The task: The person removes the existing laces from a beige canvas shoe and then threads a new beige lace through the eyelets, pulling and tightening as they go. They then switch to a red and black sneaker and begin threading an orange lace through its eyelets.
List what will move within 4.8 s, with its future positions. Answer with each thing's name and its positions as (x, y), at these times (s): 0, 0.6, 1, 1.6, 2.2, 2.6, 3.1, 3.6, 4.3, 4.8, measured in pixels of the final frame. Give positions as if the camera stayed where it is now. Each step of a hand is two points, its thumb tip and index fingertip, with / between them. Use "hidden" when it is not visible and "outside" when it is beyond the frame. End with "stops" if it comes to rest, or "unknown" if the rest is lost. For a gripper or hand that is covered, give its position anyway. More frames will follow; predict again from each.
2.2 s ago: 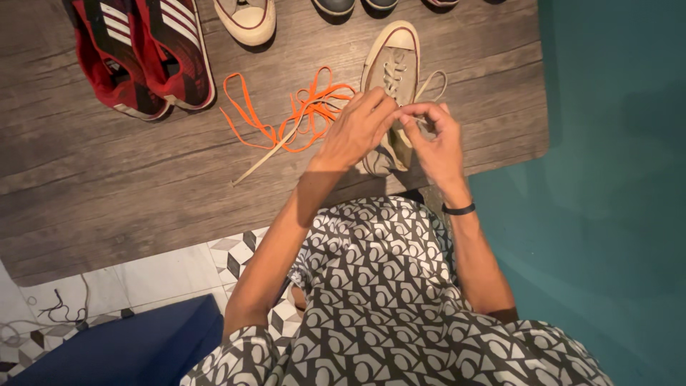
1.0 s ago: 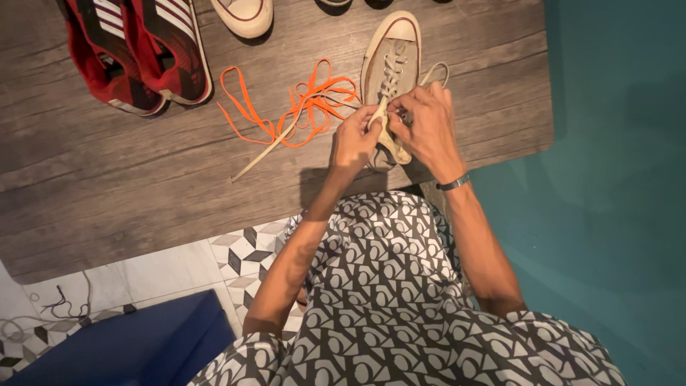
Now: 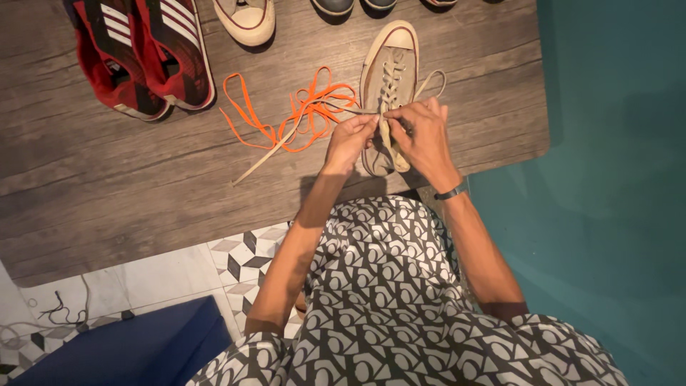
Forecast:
beige shoelace: (382, 112) (375, 112) (371, 117) (306, 132) (311, 132) (338, 133) (387, 105) (379, 106) (392, 113) (395, 113)
left hand: (375, 121)/(380, 121) (369, 117)/(376, 120) (327, 135)/(330, 124) (210, 160)/(214, 146) (239, 165)/(251, 174) (330, 128)/(344, 128) (387, 101)/(387, 107) (365, 127)/(364, 108) (388, 125)/(391, 123) (394, 119)/(389, 120)
right hand: (391, 123)/(388, 117) (377, 132)/(402, 93) (397, 133)/(427, 96) (372, 119)/(382, 97) (359, 96)/(361, 96) (370, 103)/(373, 101) (407, 106)/(377, 104) (391, 108)/(384, 128) (397, 127)/(398, 101) (404, 118)/(406, 123)

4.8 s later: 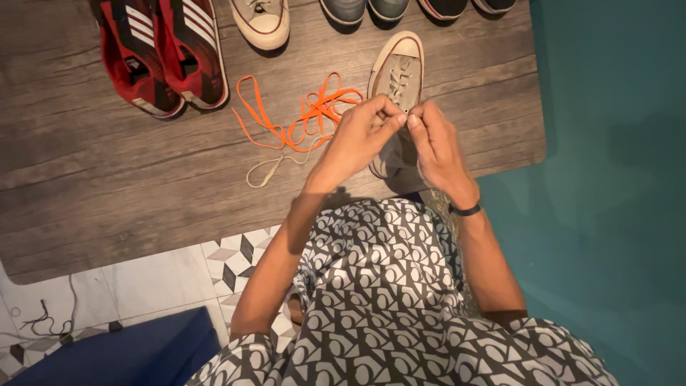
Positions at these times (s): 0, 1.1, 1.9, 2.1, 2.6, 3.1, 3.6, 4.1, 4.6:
beige shoelace: (404, 113) (403, 107) (404, 108) (405, 108) (406, 108) (406, 110) (409, 109) (410, 110) (422, 116)
left hand: (403, 118)/(398, 119) (408, 110)/(406, 99) (402, 122)/(397, 117) (405, 122)/(401, 116) (406, 120)/(402, 118) (405, 122)/(401, 118) (406, 125)/(415, 109) (403, 121)/(408, 107) (399, 123)/(403, 109)
right hand: (413, 118)/(414, 122) (407, 122)/(412, 109) (422, 124)/(416, 124) (422, 125)/(415, 124) (434, 120)/(418, 123) (413, 127)/(409, 124) (417, 122)/(412, 123) (416, 119)/(413, 124) (515, 77)/(515, 75)

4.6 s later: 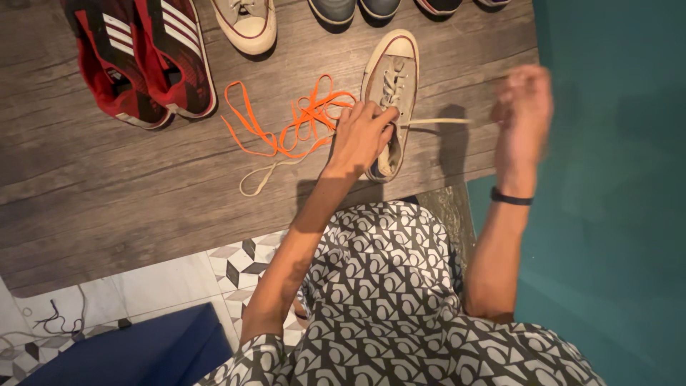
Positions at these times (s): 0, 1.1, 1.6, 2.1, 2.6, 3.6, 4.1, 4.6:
beige shoelace: (413, 122) (399, 115) (410, 129) (403, 123) (396, 117) (398, 112) (392, 121) (388, 121)
left hand: (390, 129)/(394, 115) (387, 124)/(381, 105) (407, 142)/(418, 128) (402, 128)/(394, 126) (398, 107)/(386, 140) (395, 110)/(387, 111) (381, 143)/(380, 132) (383, 141)/(387, 129)
right hand: (505, 81)/(505, 78) (450, 114)/(479, 87) (419, 143)/(437, 116) (404, 134)/(411, 125) (401, 129)/(404, 124) (401, 119)/(404, 115) (395, 137)/(403, 127) (391, 135)/(397, 130)

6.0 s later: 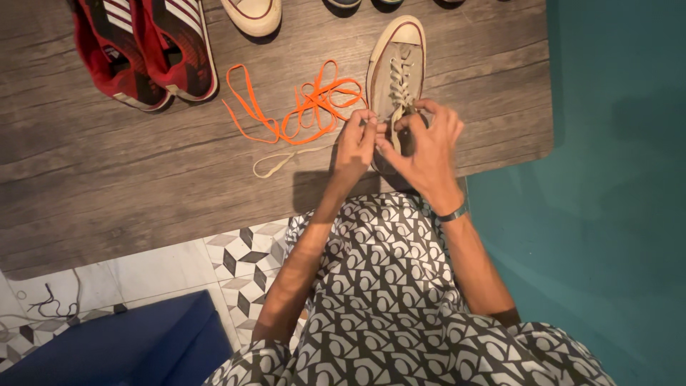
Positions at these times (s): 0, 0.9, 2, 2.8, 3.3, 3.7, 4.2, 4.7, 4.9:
beige shoelace: (386, 117) (367, 126) (386, 114) (398, 101) (404, 105) (408, 114) (403, 113) stops
left hand: (373, 122)/(375, 120) (325, 135)/(324, 117) (379, 103)/(392, 103) (394, 108)/(398, 115) (404, 113)/(401, 101) (407, 125)/(404, 113) (410, 116)/(407, 105) (402, 125)/(398, 115) (404, 131)/(399, 126)
right hand: (384, 143)/(404, 124) (396, 128)/(411, 128) (367, 148)/(363, 155) (423, 103)/(407, 91) (406, 112)/(412, 106) (416, 106)/(415, 123) (426, 94)/(414, 113) (404, 135)/(405, 128) (416, 125)/(408, 129)

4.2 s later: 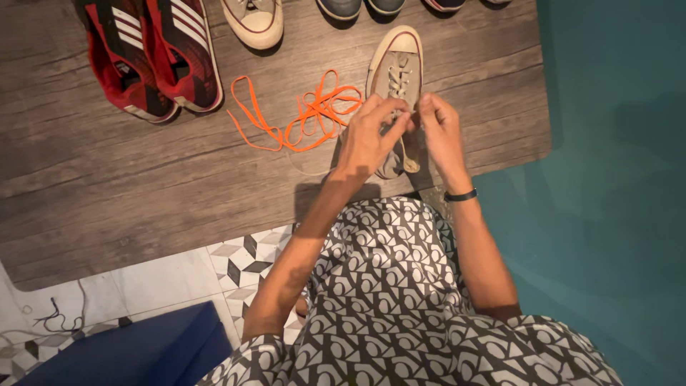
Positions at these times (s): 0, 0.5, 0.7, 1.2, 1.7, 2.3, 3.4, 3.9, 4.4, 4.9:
beige shoelace: (401, 115) (396, 118) (398, 116) (399, 116) (397, 117) (399, 116) (423, 120) (388, 125) (396, 138) (388, 137)
left hand: (408, 117)/(405, 106) (401, 126)/(397, 117) (403, 132)/(398, 127) (399, 132)/(395, 126) (401, 132)/(397, 128) (397, 131)/(395, 125) (381, 138)/(365, 117) (380, 141)/(378, 136) (386, 149)/(392, 139) (384, 144)/(379, 143)
right hand: (424, 96)/(413, 115) (404, 137)/(404, 130) (415, 127)/(408, 131) (426, 131)/(413, 130) (426, 131)/(410, 133) (409, 128)/(404, 131) (626, 55)/(632, 50) (389, 136)/(391, 130) (399, 143)/(401, 134) (391, 149)/(391, 143)

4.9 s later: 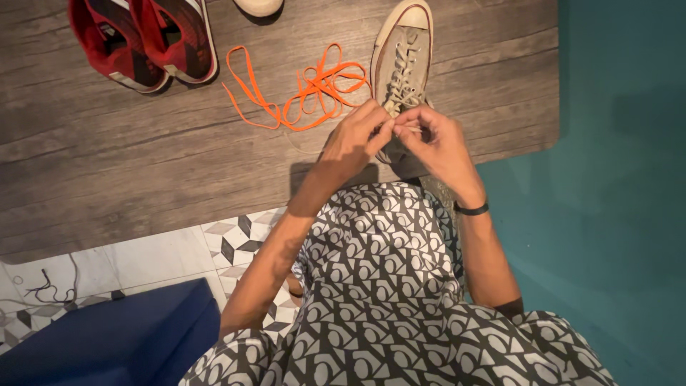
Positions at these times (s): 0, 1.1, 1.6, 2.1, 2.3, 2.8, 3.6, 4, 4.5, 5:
beige shoelace: (396, 118) (391, 107) (388, 110) (390, 107) (387, 106) (370, 122) (362, 122) (386, 105) (386, 103) (392, 105)
left hand: (392, 125)/(386, 124) (377, 121)/(380, 114) (382, 122)/(382, 116) (379, 118)/(382, 116) (353, 111)/(359, 107) (335, 160)/(337, 165) (339, 154)/(331, 142) (384, 73)/(391, 89) (377, 95)/(387, 105) (390, 75)/(399, 84)
right hand: (398, 130)/(398, 124) (391, 124)/(394, 116) (392, 120)/(391, 112) (385, 129)/(403, 114) (395, 123)/(409, 120) (402, 118)/(414, 123) (370, 117)/(373, 105) (361, 150)/(364, 139) (379, 130)/(382, 125) (358, 165)/(356, 151)

